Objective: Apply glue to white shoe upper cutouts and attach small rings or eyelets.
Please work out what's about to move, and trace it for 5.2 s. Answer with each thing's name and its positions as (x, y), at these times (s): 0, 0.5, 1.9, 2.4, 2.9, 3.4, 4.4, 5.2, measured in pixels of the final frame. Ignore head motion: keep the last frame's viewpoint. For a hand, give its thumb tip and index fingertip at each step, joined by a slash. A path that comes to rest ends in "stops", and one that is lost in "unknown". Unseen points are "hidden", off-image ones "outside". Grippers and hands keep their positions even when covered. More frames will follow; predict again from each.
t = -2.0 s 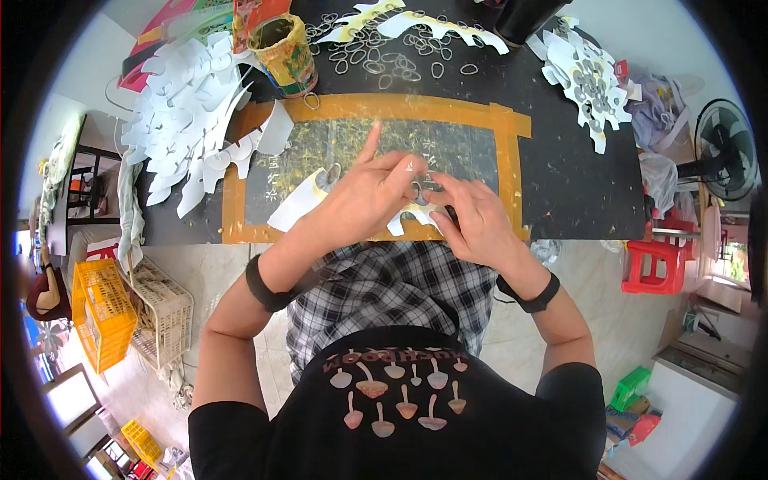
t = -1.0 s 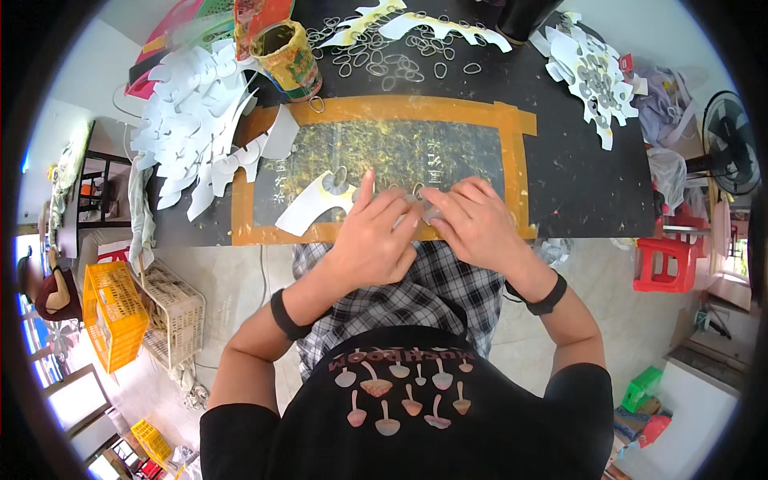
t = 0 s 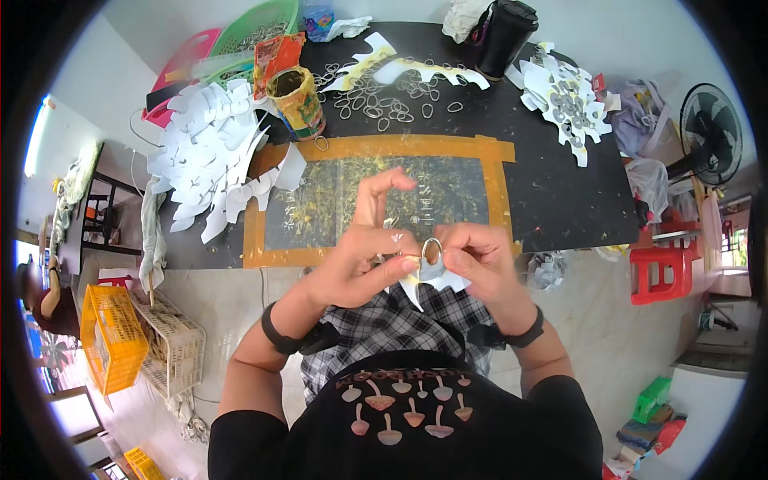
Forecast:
white shoe upper cutout with metal rings: (420, 274) (408, 268) (343, 212) (368, 232) (358, 264) (369, 267) (381, 274) (392, 269)
left hand: (422, 268)/(418, 264) (397, 241)/(402, 255) (371, 224)/(376, 240) (400, 265)/(377, 265) (364, 223)/(369, 226) (379, 237)/(371, 250) (394, 259)/(392, 247) (384, 238)/(386, 239)
right hand: (442, 256)/(438, 264) (430, 262)/(422, 256) (401, 235)/(402, 215) (390, 225)/(397, 233) (385, 254)/(381, 252) (381, 245)/(382, 240) (418, 225)/(409, 243) (436, 197)/(401, 194)

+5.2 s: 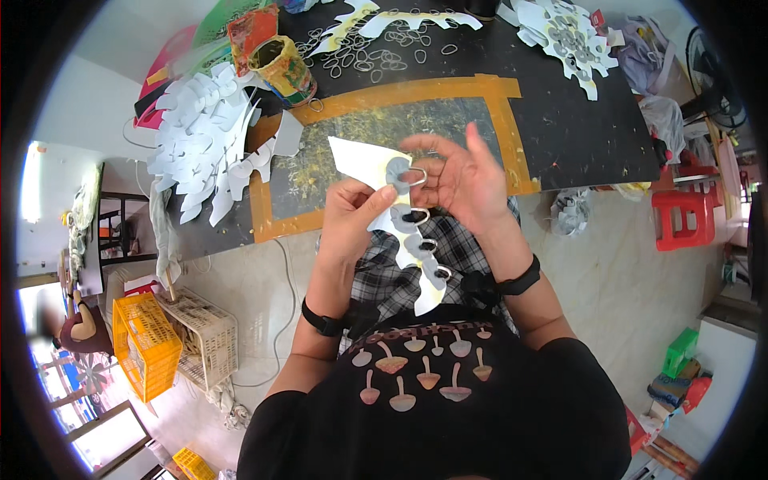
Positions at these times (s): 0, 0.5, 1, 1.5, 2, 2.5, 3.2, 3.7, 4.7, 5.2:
white shoe upper cutout with metal rings: (400, 216) (448, 141) (555, 25) (559, 35) stops
white shoe upper cutout with metal rings: (418, 19) (418, 19) (418, 19) (409, 18) (402, 19) (410, 97) (406, 152) (406, 158) stops
left hand: (391, 188)/(394, 189) (371, 189)/(387, 188) (362, 178)/(366, 184) (378, 178)/(380, 184) (381, 178)/(382, 185) (427, 128)/(450, 138) (416, 182)/(410, 167) (412, 186)/(402, 167) (416, 186)/(401, 168) (419, 188)/(403, 164)
right hand: (439, 137)/(402, 140) (485, 126)/(469, 105) (510, 32)/(516, 20) (459, 10)/(451, 9) (460, 17)/(462, 16) (455, 153)/(448, 121) (439, 188)/(441, 180) stops

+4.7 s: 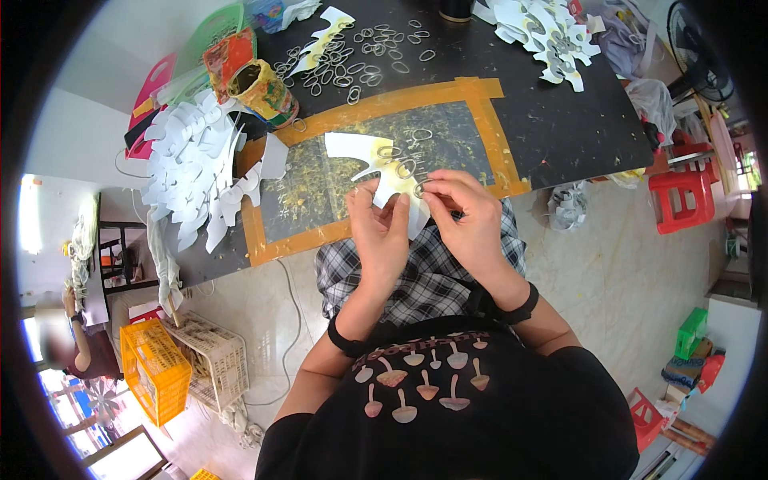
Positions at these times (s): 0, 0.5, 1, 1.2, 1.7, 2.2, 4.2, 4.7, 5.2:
white shoe upper cutout with metal rings: (391, 172) (391, 173) (402, 176) (391, 179) (355, 172) stops
left hand: (404, 198)/(388, 181) (408, 200)/(389, 178) (360, 175)/(364, 154) (348, 194)/(342, 169) (430, 178)/(429, 147) (428, 181)/(426, 179) (425, 190)/(435, 182) (419, 191)/(435, 185) (421, 177)/(435, 160)
right hand: (428, 195)/(429, 185) (429, 195)/(427, 189) (457, 189)/(459, 185) (449, 175)/(451, 172) (441, 171)/(441, 169) (453, 177)/(446, 166) (467, 195)/(452, 179) (461, 191)/(446, 169) (454, 188)/(443, 158)

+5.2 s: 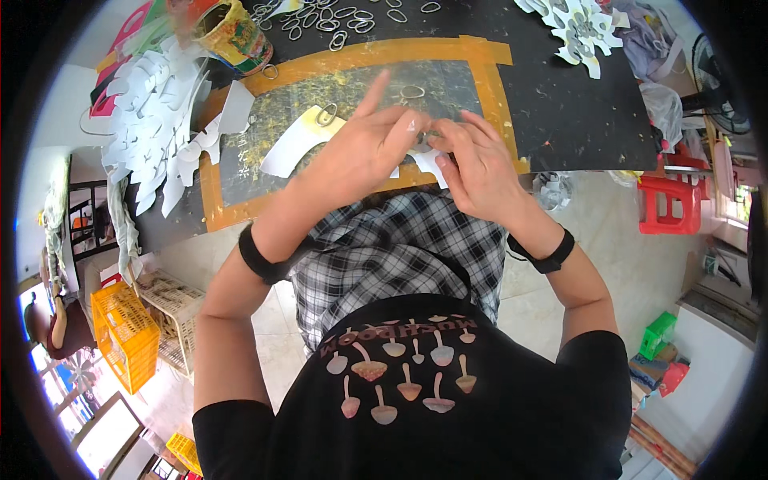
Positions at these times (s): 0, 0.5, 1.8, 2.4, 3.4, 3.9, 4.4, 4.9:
white shoe upper cutout with metal rings: (329, 127) (328, 127) (333, 129) (339, 128) (338, 129) (340, 129) (352, 133) (349, 132)
left hand: (407, 141)/(427, 123) (396, 149)/(407, 136) (409, 159)/(415, 149) (402, 163)/(422, 150) (406, 158)/(416, 150) (410, 171)/(427, 155) (408, 177)/(414, 156) (403, 174)/(409, 161)
right hand: (444, 158)/(436, 122) (437, 156)/(434, 117) (435, 151)/(433, 144) (449, 160)/(442, 147) (445, 156)/(436, 141) (461, 169)/(443, 153) (446, 177)/(432, 148) (431, 185)/(430, 158)

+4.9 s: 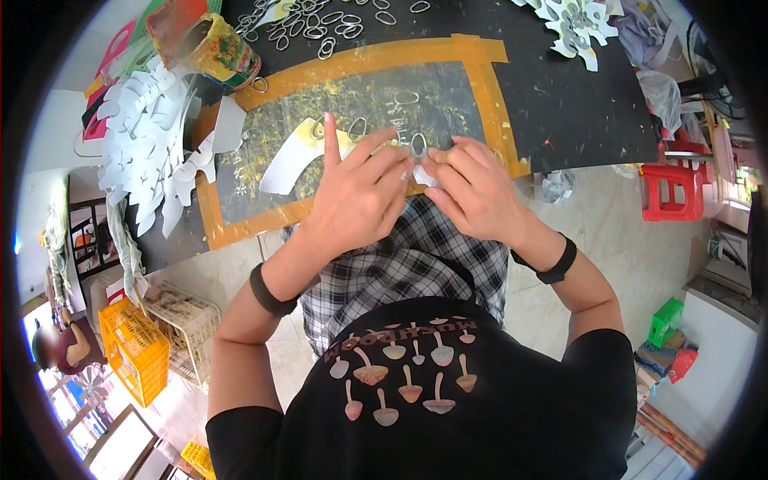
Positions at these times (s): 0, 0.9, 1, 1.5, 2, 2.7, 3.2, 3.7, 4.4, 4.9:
white shoe upper cutout with metal rings: (343, 143) (322, 139) (319, 136) (390, 203) (368, 169) (336, 161) (329, 146) (328, 147) (338, 165) (352, 178)
left hand: (401, 183)/(406, 168) (401, 157)/(407, 135) (398, 162)/(400, 145) (391, 190)/(395, 182) (365, 166)/(386, 155) (366, 149)/(366, 149) (359, 122)/(359, 126) (347, 134)/(346, 123) (366, 160)/(365, 154) (365, 172)/(376, 180)
right hand: (429, 191)/(428, 164) (424, 169)/(433, 148) (423, 171)/(432, 152) (427, 180)/(425, 193) (402, 176)/(404, 170) (392, 146)/(399, 134) (387, 140)/(398, 140) (390, 129)/(402, 133) (393, 152)/(400, 170) (413, 165)/(404, 185)

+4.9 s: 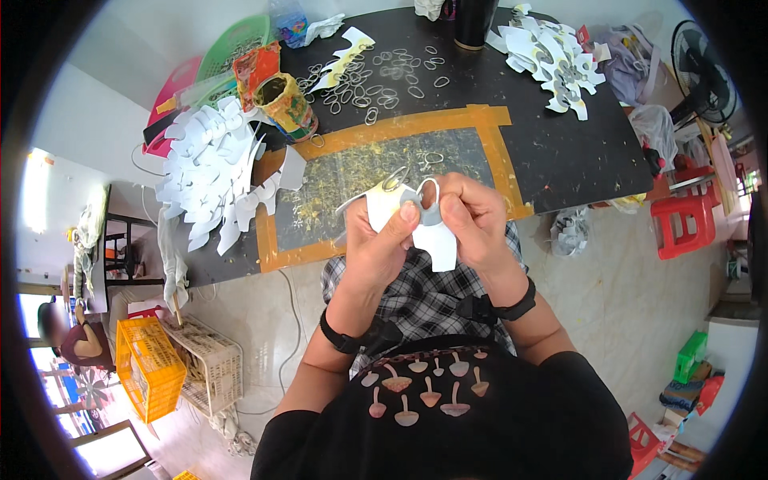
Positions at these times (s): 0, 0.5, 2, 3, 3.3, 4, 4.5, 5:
white shoe upper cutout with metal rings: (396, 208) (395, 212) (382, 203) (380, 233) (380, 221) (368, 198) (363, 189) (363, 190)
left hand: (406, 202)/(412, 211) (400, 206)/(406, 221) (383, 202)/(392, 203) (340, 234)/(381, 205) (332, 217)/(375, 192) (383, 204)/(376, 190) (385, 199)/(375, 183) (387, 204)/(367, 179)
right hand: (438, 198)/(432, 215) (421, 228)/(431, 233) (411, 208)/(411, 206) (405, 227)/(425, 238) (433, 214)/(438, 232) (413, 195)/(408, 184) stops

